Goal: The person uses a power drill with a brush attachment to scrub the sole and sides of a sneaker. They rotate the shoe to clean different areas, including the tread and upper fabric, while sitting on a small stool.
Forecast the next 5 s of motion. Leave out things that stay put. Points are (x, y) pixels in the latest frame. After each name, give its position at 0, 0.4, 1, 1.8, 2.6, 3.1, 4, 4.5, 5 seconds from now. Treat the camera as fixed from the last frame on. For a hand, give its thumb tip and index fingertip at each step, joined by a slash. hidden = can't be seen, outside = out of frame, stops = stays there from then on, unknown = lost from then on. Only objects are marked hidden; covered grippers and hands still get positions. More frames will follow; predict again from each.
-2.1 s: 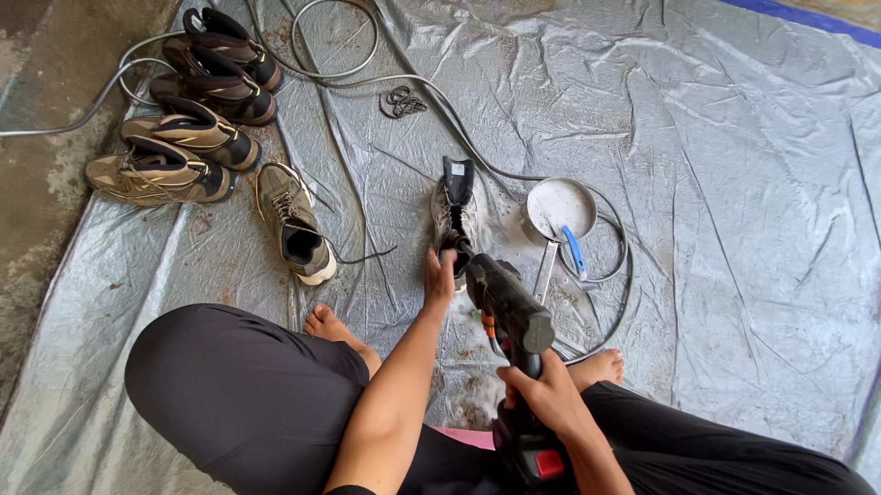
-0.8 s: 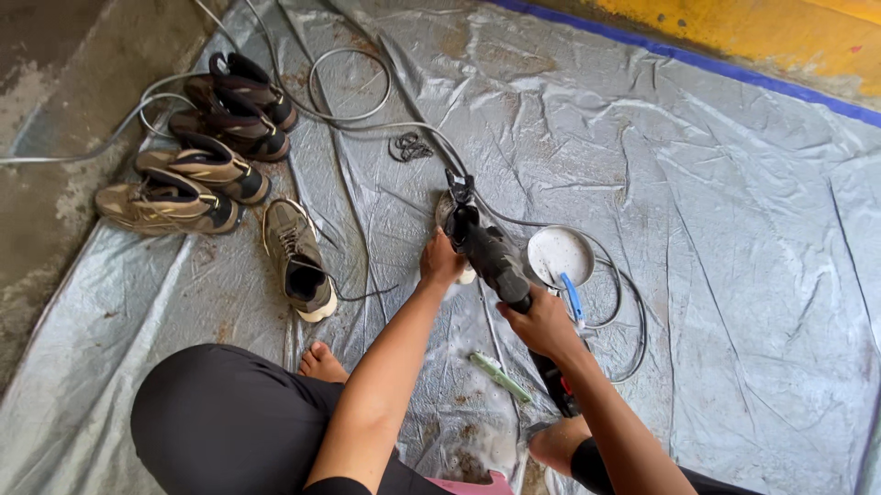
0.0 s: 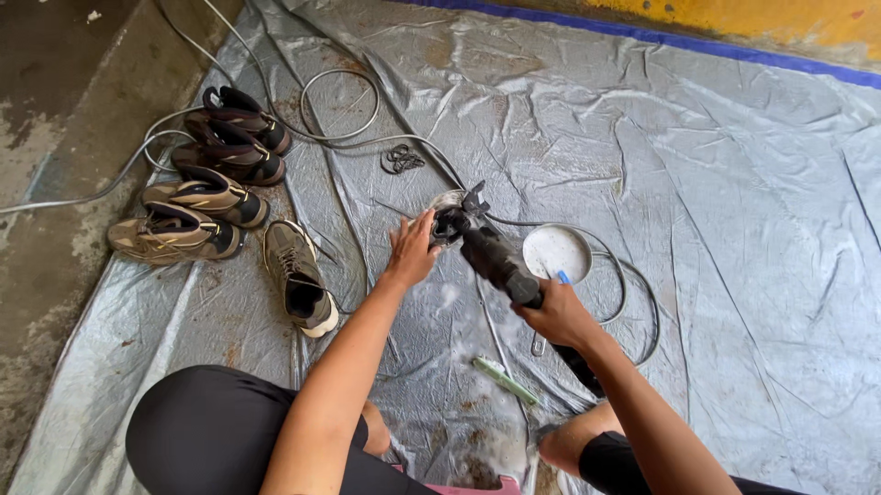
grey sneaker without laces: (449, 220) (455, 213) (453, 215) (441, 236) (440, 221) (440, 210) (444, 215) (433, 220) (437, 217)
black drill-style cordless spray gun: (508, 275) (507, 271) (512, 270) (537, 260) (545, 228) (536, 232) (553, 231) (569, 237) (575, 239)
left hand: (439, 249)/(433, 210) (441, 244)/(433, 205) (452, 248)/(436, 205) (429, 279)/(408, 240) (423, 249)/(403, 219) (418, 234)/(413, 201) (426, 251)/(418, 215) (413, 234)/(413, 202) (419, 220)/(434, 187)
right hand: (517, 312)/(524, 305) (513, 308)/(517, 295) (520, 310)/(524, 304) (539, 300)/(552, 300) (530, 248)/(563, 271) (525, 255)/(550, 276) (554, 256)/(582, 278) (565, 261)/(588, 281) (572, 254)/(577, 270)

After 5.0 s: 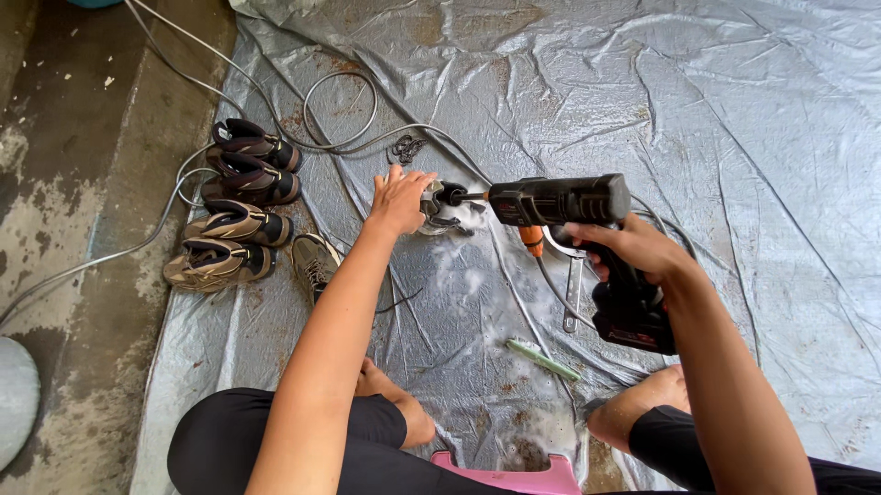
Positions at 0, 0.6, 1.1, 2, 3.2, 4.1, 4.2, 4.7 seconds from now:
grey sneaker without laces: (439, 209) (434, 212) (416, 223) (423, 228) (429, 223) (447, 249) (462, 267) (464, 262)
black drill-style cordless spray gun: (571, 213) (586, 222) (575, 228) (569, 229) (564, 224) (677, 199) (678, 198) (670, 195)
left hand: (421, 215)/(431, 179) (412, 223)/(420, 180) (394, 244)/(389, 201) (406, 256)/(392, 213) (414, 251)/(399, 210) (412, 249)/(401, 246) (421, 268)/(427, 279) (441, 309)/(482, 302)
right hand: (569, 231)/(580, 246) (588, 246)/(597, 255) (573, 250)/(581, 259) (564, 259)/(593, 272) (568, 254)/(586, 260) (675, 227)/(701, 245) (677, 227)/(702, 241) (672, 223)/(684, 232)

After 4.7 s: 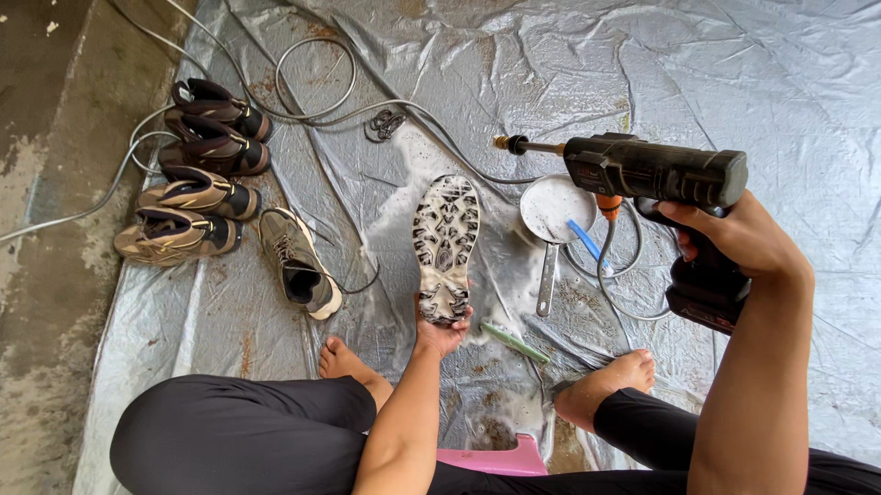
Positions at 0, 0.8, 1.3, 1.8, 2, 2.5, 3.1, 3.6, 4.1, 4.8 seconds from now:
grey sneaker without laces: (446, 245) (424, 209) (424, 223) (423, 214) (426, 214) (422, 213) (433, 221) (442, 223) (442, 218) (434, 219)
black drill-style cordless spray gun: (663, 182) (588, 206) (579, 179) (558, 216) (544, 235) (504, 232) (511, 239) (521, 237) (520, 248) (535, 262)
left hand: (421, 291)/(463, 286) (427, 240)/(393, 229) (420, 253)/(391, 247) (428, 227)/(412, 250) (430, 218)/(410, 246) (432, 221)/(410, 245) (446, 244)/(415, 247) (452, 266)/(419, 244) (456, 257)/(413, 231) (445, 246)/(423, 247)
right hand: (664, 210)/(675, 220) (595, 233)/(628, 249) (586, 208)/(614, 218) (577, 252)/(596, 248) (559, 278)/(607, 279) (523, 270)/(550, 262) (544, 273)/(554, 264) (540, 272)/(564, 265) (559, 284)/(564, 278) (553, 302)/(593, 298)

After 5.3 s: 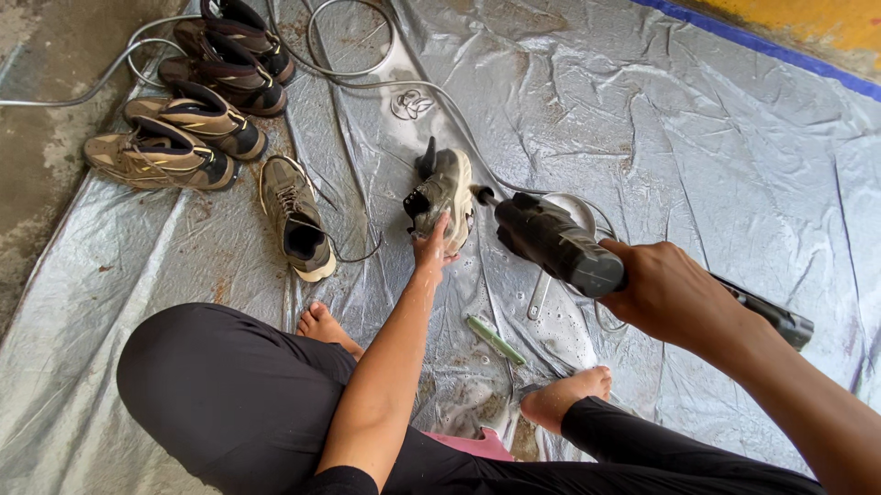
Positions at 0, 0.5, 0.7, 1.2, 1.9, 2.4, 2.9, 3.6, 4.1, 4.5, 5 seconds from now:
grey sneaker without laces: (443, 199) (436, 194) (436, 194) (439, 203) (441, 215) (437, 211) (447, 202) (463, 209) (465, 210) (467, 209) (470, 204)
black drill-style cordless spray gun: (569, 249) (554, 277) (554, 256) (536, 220) (518, 196) (565, 272) (572, 320) (590, 287) (587, 290) (567, 288) (525, 261)
left hand: (448, 214)/(443, 222) (438, 203)/(435, 226) (438, 207)/(433, 226) (442, 219)/(435, 241) (445, 247)/(439, 272) (444, 240)/(443, 254) (448, 238)/(416, 246) (465, 250)/(434, 233) (468, 252)/(434, 234) (474, 256)/(439, 239) (482, 248)/(444, 239)
right hand: (606, 287)/(610, 284) (613, 316)/(597, 302) (598, 293)/(595, 285) (571, 259)/(569, 243) (546, 234)/(547, 217) (616, 309)/(607, 300) (626, 356)/(616, 344) (625, 321)/(627, 320) (628, 329)/(615, 319) (614, 323)/(611, 319) (553, 298)/(549, 283)

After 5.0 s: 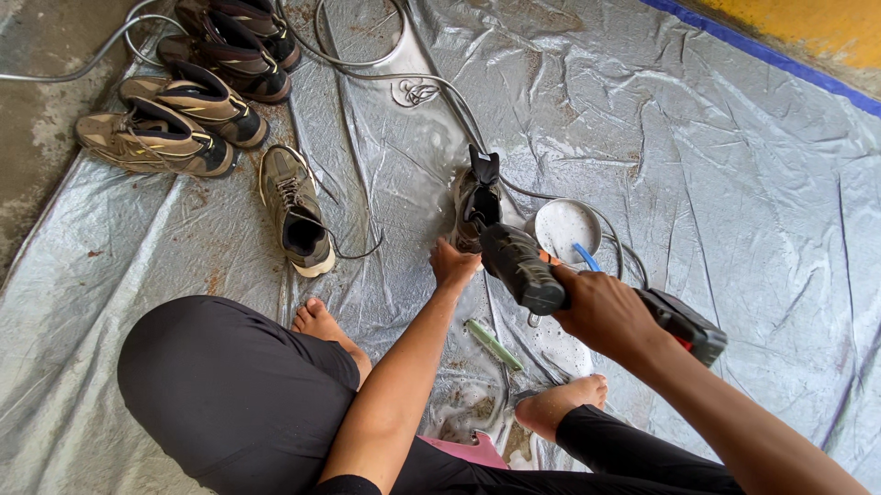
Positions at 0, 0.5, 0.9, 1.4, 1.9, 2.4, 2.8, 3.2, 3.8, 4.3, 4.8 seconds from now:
grey sneaker without laces: (475, 206) (477, 200) (478, 201) (472, 209) (476, 208) (443, 170) (457, 166) (491, 162) (458, 208) (433, 219) (432, 219)
black drill-style cordless spray gun: (533, 272) (517, 253) (515, 253) (512, 242) (537, 244) (636, 241) (620, 259) (611, 266) (597, 265) (598, 269) (547, 277)
left hand: (485, 252)/(446, 240) (485, 251)/(453, 246) (482, 252)/(456, 247) (455, 229)/(463, 241) (452, 229)/(477, 239) (430, 198)/(414, 193) (467, 228)/(433, 195) (485, 232)/(457, 192) (435, 226)/(428, 223) (404, 228)/(422, 244) (406, 229)/(424, 243)
right hand: (560, 312)/(557, 296) (537, 286)/(539, 269) (534, 286)/(537, 270) (534, 276)/(538, 258) (561, 279)/(563, 265) (629, 257)/(630, 273) (608, 262)/(594, 279) (600, 267)/(588, 275) (584, 270)/(577, 278) (596, 307)/(614, 327) (551, 315)/(569, 312)

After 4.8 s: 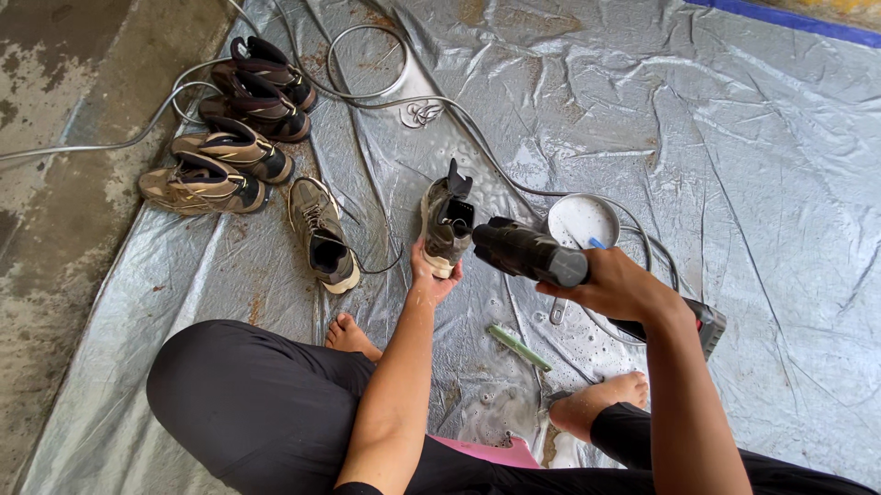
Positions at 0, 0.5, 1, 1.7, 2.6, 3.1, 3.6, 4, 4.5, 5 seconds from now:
black drill-style cordless spray gun: (540, 257) (508, 259) (528, 266) (532, 255) (535, 261) (542, 256) (570, 246) (574, 250) (579, 248) (619, 250)
right hand: (545, 292)/(568, 290) (515, 295)/(518, 277) (542, 306)/(555, 298) (544, 292)/(551, 281) (549, 298)/(561, 291) (557, 290)/(565, 283) (579, 283)/(612, 288) (590, 283)/(609, 284) (592, 284)/(618, 283) (627, 282)/(648, 294)

